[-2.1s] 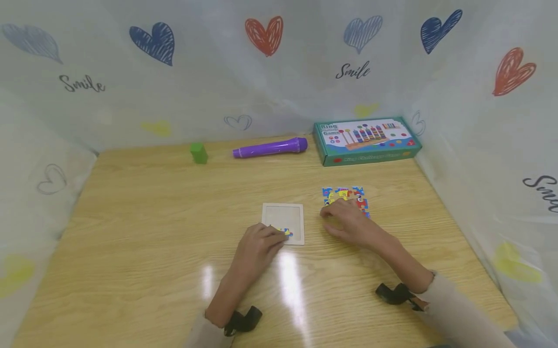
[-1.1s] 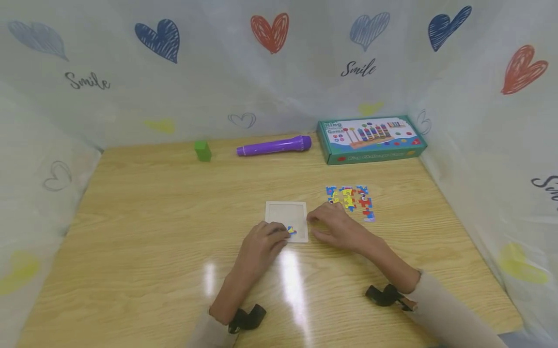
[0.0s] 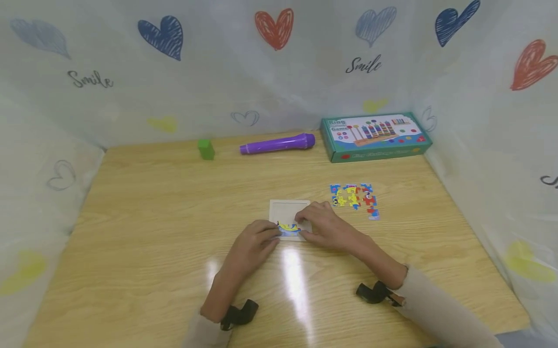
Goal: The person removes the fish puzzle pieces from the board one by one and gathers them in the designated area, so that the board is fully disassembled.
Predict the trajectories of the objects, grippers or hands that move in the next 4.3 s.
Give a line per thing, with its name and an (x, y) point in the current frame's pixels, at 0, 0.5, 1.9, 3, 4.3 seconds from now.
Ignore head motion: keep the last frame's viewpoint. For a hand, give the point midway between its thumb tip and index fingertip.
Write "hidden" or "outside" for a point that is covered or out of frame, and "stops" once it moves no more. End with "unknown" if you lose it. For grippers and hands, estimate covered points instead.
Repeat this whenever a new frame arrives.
yellow and blue puzzle edge piece: (292, 230) (292, 231) (299, 223) (329, 214) (353, 212)
right hand: (296, 230) (293, 233) (302, 225) (333, 217) (356, 214)

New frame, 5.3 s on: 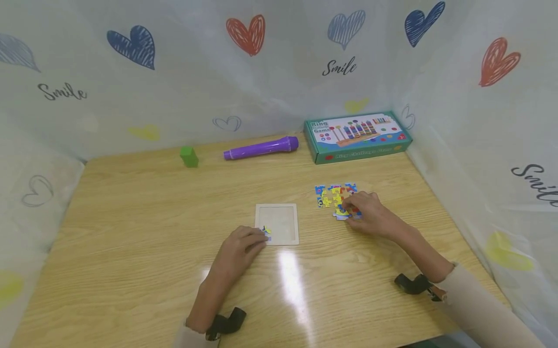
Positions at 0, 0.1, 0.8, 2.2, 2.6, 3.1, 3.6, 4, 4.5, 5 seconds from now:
light blue puzzle corner piece: (265, 233) (265, 233) (265, 233) (263, 236) (263, 237) (265, 236) (275, 231) (285, 227) (296, 222) (306, 220)
right hand: (345, 216) (345, 216) (333, 216) (266, 233) (264, 234) (267, 233) (277, 229) (288, 225) (298, 220) (308, 218)

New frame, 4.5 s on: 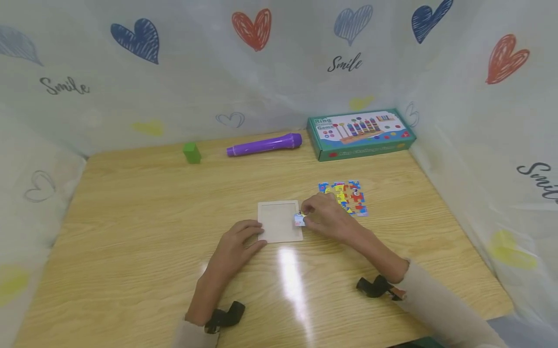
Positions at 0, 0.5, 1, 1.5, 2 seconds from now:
light blue puzzle corner piece: (300, 219) (310, 217) (317, 216) (321, 214) (326, 213)
right hand: (302, 217) (312, 215) (320, 214) (325, 211) (329, 210)

